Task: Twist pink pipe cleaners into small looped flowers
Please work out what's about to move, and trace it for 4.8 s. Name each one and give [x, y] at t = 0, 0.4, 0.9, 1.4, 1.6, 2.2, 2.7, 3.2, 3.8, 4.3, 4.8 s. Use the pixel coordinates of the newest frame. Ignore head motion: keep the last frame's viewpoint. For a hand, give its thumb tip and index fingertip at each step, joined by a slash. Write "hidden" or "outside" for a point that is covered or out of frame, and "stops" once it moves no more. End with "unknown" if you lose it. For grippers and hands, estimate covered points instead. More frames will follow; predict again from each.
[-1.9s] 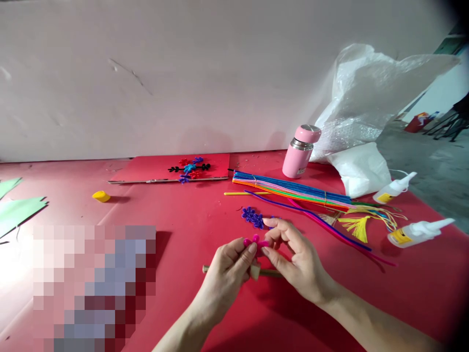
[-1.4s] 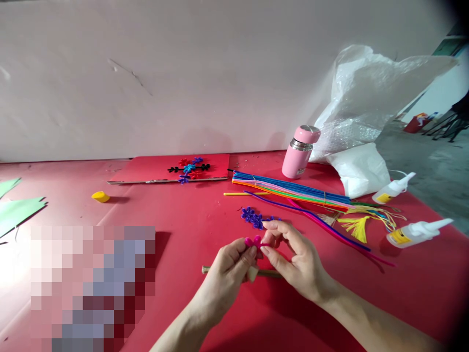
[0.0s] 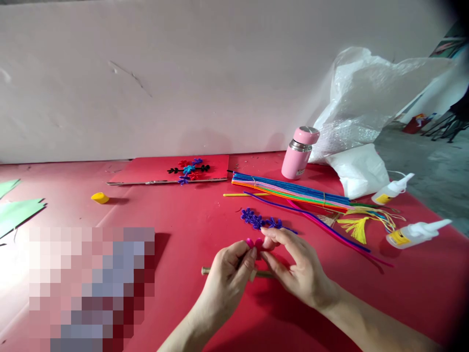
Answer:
pink pipe cleaner flower: [256, 244] [252, 241] [252, 248] [268, 261] [256, 249] [263, 258] [257, 254] [251, 247] [253, 253] stops
left hand: [257, 249]/[255, 268] [253, 244]/[254, 261] [256, 254]/[250, 275] [262, 268]/[261, 290] [258, 249]/[256, 272] [266, 264]/[261, 285] [267, 258]/[264, 278] [259, 249]/[260, 263] [264, 252]/[270, 276] [261, 255]/[276, 275] [262, 254]/[277, 268]
right hand: [269, 251]/[263, 231] [268, 253]/[261, 236] [267, 261]/[253, 245] [270, 258]/[256, 237] [268, 257]/[257, 229] [267, 254]/[255, 230] [268, 254]/[257, 221] [270, 236]/[262, 218] [265, 248]/[263, 225] [264, 244]/[264, 224] [265, 242]/[263, 222]

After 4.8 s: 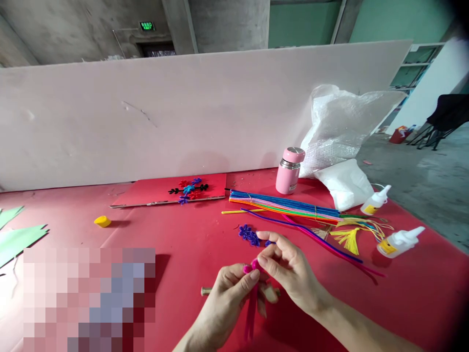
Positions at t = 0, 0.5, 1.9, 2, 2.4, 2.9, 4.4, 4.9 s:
pink pipe cleaner flower: [252, 268] [251, 266] [262, 283] [262, 283] [265, 292] [265, 285] [263, 275] [261, 273]
left hand: [259, 269]/[272, 282] [257, 265]/[266, 275] [251, 260]/[246, 281] [253, 262]/[246, 283] [259, 269]/[251, 296] [255, 271]/[251, 291] [250, 276]/[252, 297] [252, 261]/[248, 283]
right hand: [261, 257]/[259, 239] [261, 255]/[262, 237] [255, 283]/[251, 272] [253, 285]/[254, 279] [256, 289]/[262, 300] [259, 273]/[268, 293] [256, 265]/[250, 250] [259, 277]/[250, 250]

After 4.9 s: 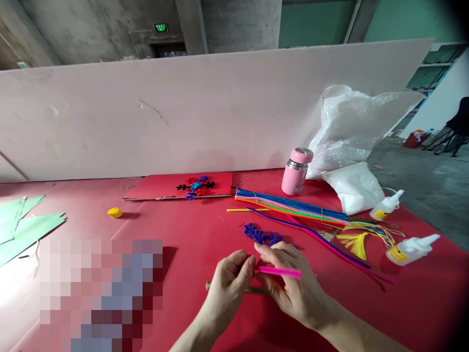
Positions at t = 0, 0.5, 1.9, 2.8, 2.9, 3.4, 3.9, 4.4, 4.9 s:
pink pipe cleaner flower: [265, 270] [287, 238] [278, 255] [267, 246] [269, 249] [281, 244] [269, 247] [264, 243] [262, 234]
left hand: [257, 257]/[252, 278] [277, 231]/[274, 253] [271, 243]/[266, 261] [260, 236]/[256, 251] [261, 237]/[257, 252] [270, 245]/[265, 260] [262, 239]/[261, 253] [258, 235]/[262, 250] [270, 243]/[271, 254]
right hand: [263, 273]/[256, 246] [278, 247]/[272, 233] [272, 257]/[264, 233] [279, 240]/[275, 242] [276, 248]/[270, 234] [274, 248]/[271, 223] [277, 234]/[271, 241] [272, 252]/[269, 269] [270, 251]/[265, 253]

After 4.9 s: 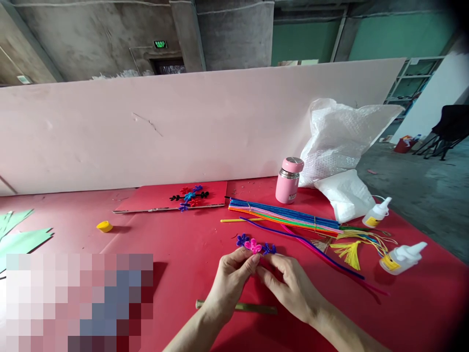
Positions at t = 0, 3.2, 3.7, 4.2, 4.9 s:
pink pipe cleaner flower: [254, 246] [242, 283] [240, 281] [241, 275] [263, 260]
left hand: [261, 256]/[263, 267] [241, 296]/[253, 303] [239, 294]/[249, 300] [241, 285]/[249, 299] [269, 269]/[266, 289]

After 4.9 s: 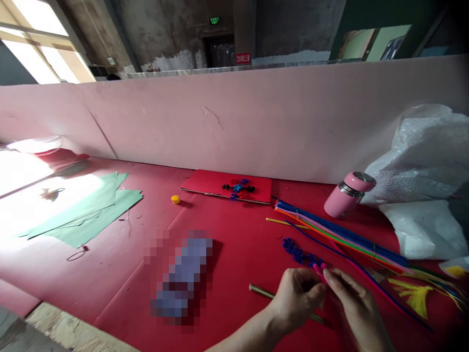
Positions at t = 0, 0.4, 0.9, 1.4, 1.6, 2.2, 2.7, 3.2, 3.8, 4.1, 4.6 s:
pink pipe cleaner flower: [320, 271] [321, 271] [325, 274] [315, 261] [306, 259] [305, 267] [308, 272] stops
left hand: [332, 284]/[324, 298] [330, 281]/[324, 293] [332, 287]/[323, 299] [322, 270]/[317, 283] [313, 266]/[312, 278] [308, 265]/[308, 273] [313, 271]/[312, 283] [319, 274]/[315, 288] [319, 272]/[315, 283] [316, 272]/[314, 278] [320, 275]/[316, 284]
right hand: [325, 273]/[320, 270] [327, 266]/[325, 280] [322, 275]/[320, 278] [325, 272]/[321, 277] [318, 281]/[318, 295] [319, 290]/[335, 312] [326, 293]/[324, 309] [327, 289]/[330, 307] [319, 287]/[321, 282] [324, 281]/[328, 272] [328, 277]/[331, 268]

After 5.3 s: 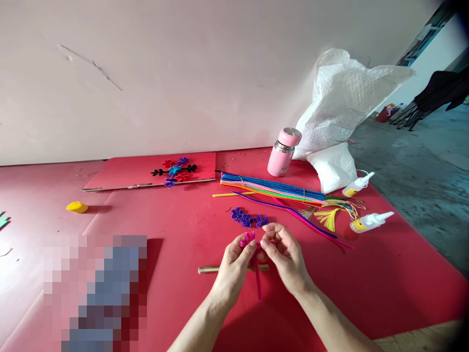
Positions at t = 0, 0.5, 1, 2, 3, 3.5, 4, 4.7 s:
left hand: [257, 240]/[258, 247] [257, 241]/[258, 250] [256, 241]/[255, 255] [255, 245]/[258, 254] [257, 243]/[261, 251] [261, 248]/[263, 254] [259, 246]/[258, 259] [254, 241]/[249, 256]
right hand: [264, 240]/[266, 232] [265, 241]/[264, 232] [264, 244]/[266, 241] [264, 254]/[256, 248] [265, 250]/[261, 235] [268, 244]/[264, 232] [267, 245]/[264, 233] [268, 243]/[267, 235]

